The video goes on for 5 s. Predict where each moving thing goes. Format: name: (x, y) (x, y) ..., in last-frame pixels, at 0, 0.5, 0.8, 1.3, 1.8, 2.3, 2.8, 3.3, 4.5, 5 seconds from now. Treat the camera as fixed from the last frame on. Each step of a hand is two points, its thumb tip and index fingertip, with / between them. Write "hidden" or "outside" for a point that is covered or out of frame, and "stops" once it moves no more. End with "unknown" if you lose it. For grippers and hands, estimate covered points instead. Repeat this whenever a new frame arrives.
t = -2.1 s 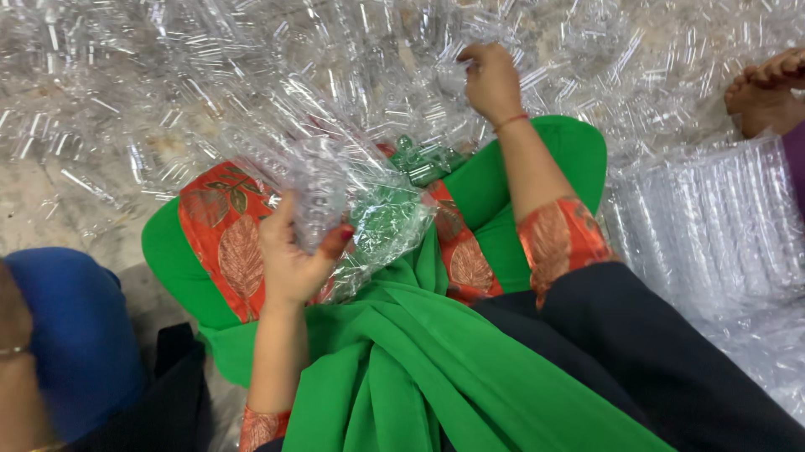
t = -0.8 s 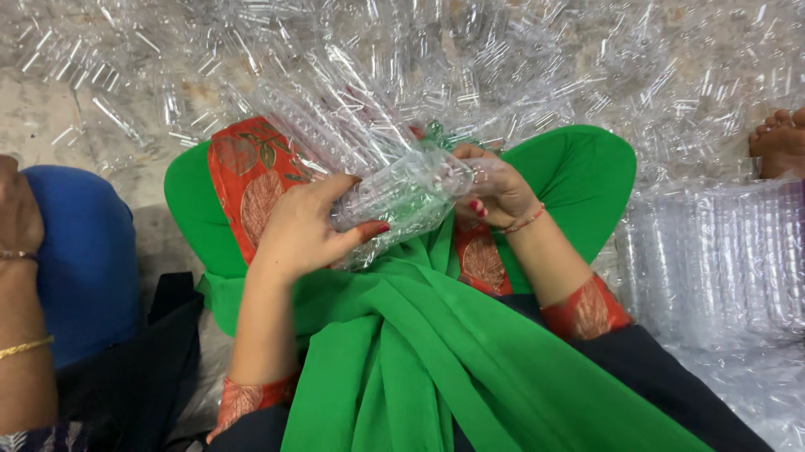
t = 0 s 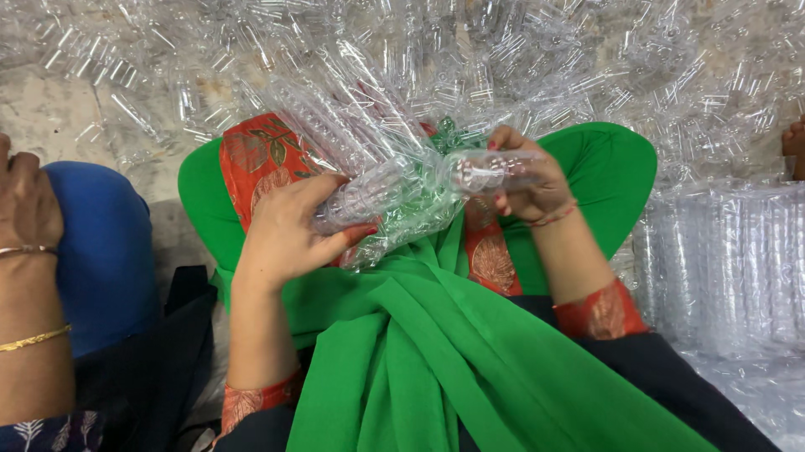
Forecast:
stack of clear plastic cups: (409, 191) (425, 193) (430, 186) (435, 193) (261, 136) (508, 119) (543, 197) (490, 221) hidden hidden
clear plastic bag of stacked cups: (355, 132) (355, 132) (355, 132) (355, 132) (355, 132) (355, 132) (373, 153) (367, 151) (361, 145) (366, 150)
left hand: (367, 229)/(341, 185) (385, 233)/(363, 193) (387, 232)/(364, 192) (403, 236)/(388, 193) (326, 196)/(303, 156) (475, 201)/(430, 126) (392, 259)/(389, 237) (370, 233)/(361, 207) (398, 271)/(401, 262) (310, 239)/(304, 231)
right hand: (511, 168)/(494, 145) (500, 165)/(473, 150) (513, 157)/(509, 142) (495, 169)/(479, 136) (484, 97)/(482, 74) (459, 209)/(449, 171) (602, 206)/(592, 162) (564, 242)/(561, 203) (471, 254)/(464, 208) (471, 220)/(495, 164)

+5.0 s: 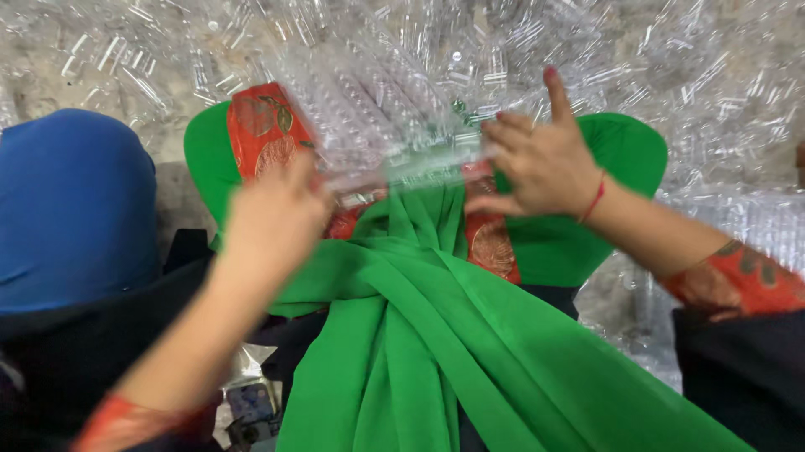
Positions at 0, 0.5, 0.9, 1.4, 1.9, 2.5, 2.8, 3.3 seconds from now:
clear plastic bag of stacked cups: (375, 119) outside (475, 146) (492, 115) (461, 239) (432, 262) (425, 256) (405, 260)
left hand: (313, 206)/(307, 198) outside (322, 75)/(344, 50) (365, 28)/(406, 44) (335, 218)/(364, 191) (340, 274)/(346, 266) (328, 267)/(328, 225) (322, 296)/(343, 280)
right hand: (475, 202)/(503, 148) outside outside (537, 127)/(520, 106) (534, 223)/(502, 203) (512, 250)/(504, 262) (506, 255)/(515, 221) (505, 294)/(456, 259)

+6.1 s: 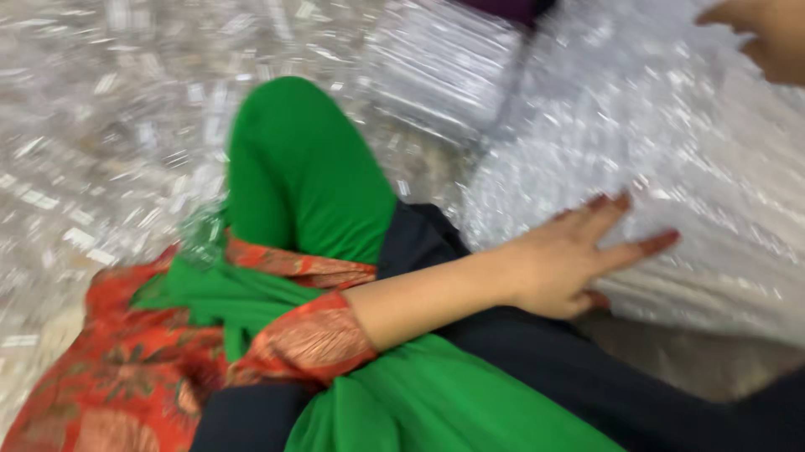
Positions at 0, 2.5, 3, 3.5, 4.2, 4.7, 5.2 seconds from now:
left hand: (604, 306)/(679, 233) outside unknown

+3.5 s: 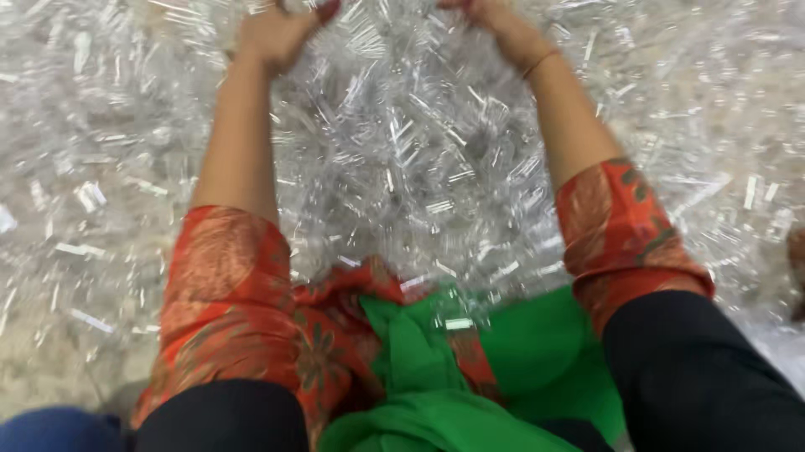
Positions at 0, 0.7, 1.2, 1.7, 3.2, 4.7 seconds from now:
empty clear plastic bag: hidden hidden hidden outside (249, 425) (296, 372)
left hand: (343, 17)/(325, 39) (356, 359)/(336, 327) outside outside outside (161, 347)/(143, 323)
right hand: (455, 0)/outside (438, 329)/(435, 279) (426, 303)/(423, 287) (422, 318)/(422, 301) (364, 354)/(346, 352) (386, 412)/(367, 407)

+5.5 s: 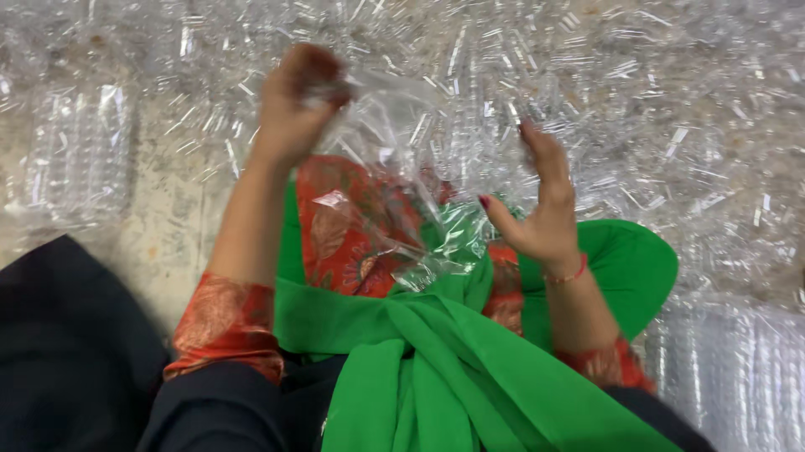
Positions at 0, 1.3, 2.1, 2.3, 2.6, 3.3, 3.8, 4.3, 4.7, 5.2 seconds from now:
empty clear plastic bag: (390, 176) (461, 235) (468, 274) (482, 283) (463, 288) (438, 295) (495, 228) (401, 240) (434, 161) (484, 162)
left hand: (344, 98)/(335, 69) (421, 178)/(425, 169) (446, 224)/(483, 183) (465, 222)/(474, 206) (467, 219)/(467, 219) (439, 203)/(418, 193) (422, 220)/(444, 196) (307, 168)/(322, 132) (475, 159)/(474, 126) (422, 163)/(408, 147)
right hand: (488, 198)/(524, 128) (514, 260)/(515, 226) (493, 230)/(498, 206) (489, 252)/(519, 218) (490, 241)/(505, 239) (433, 272)/(462, 267) (627, 205)/(649, 199) (532, 240)/(532, 228) (520, 177)/(523, 168) (571, 164)/(584, 165)

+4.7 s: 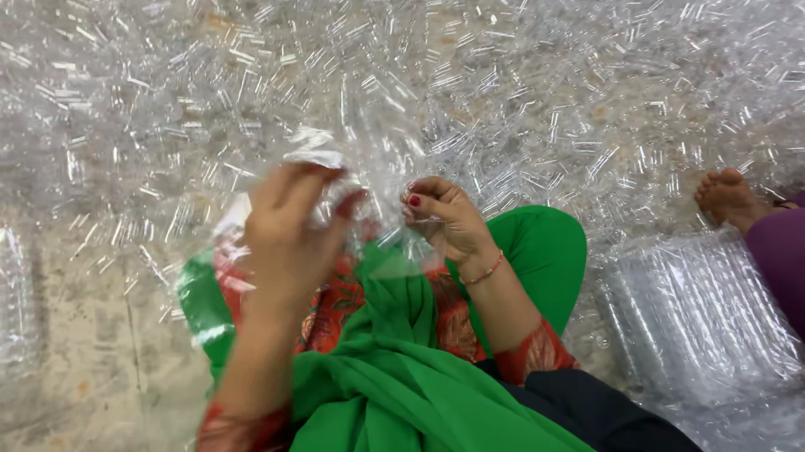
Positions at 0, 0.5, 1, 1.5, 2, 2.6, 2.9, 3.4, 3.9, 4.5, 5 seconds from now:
empty clear plastic bag: (333, 207) (382, 194) (301, 198) (344, 245) (420, 249) (320, 314) (348, 365) (382, 320) (382, 320) (371, 354) (377, 345)
left hand: (354, 197)/(338, 171) (320, 213)/(301, 203) (289, 222)/(276, 197) (448, 298)/(468, 242) (494, 382)/(538, 348) (212, 315)/(181, 291) (195, 229)/(170, 199) (320, 200)/(295, 180) (338, 205)/(324, 181) (358, 247)/(361, 238) (332, 220)/(335, 213)
right hand: (418, 197)/(418, 188) (456, 173)/(467, 170) (387, 274)/(387, 280) (388, 239)/(392, 201) (313, 235)/(348, 151) (336, 368)/(305, 305) (335, 440)/(305, 433) (486, 135)/(499, 130) (396, 215)/(399, 172) (386, 355)/(383, 335) (389, 206)/(393, 189)

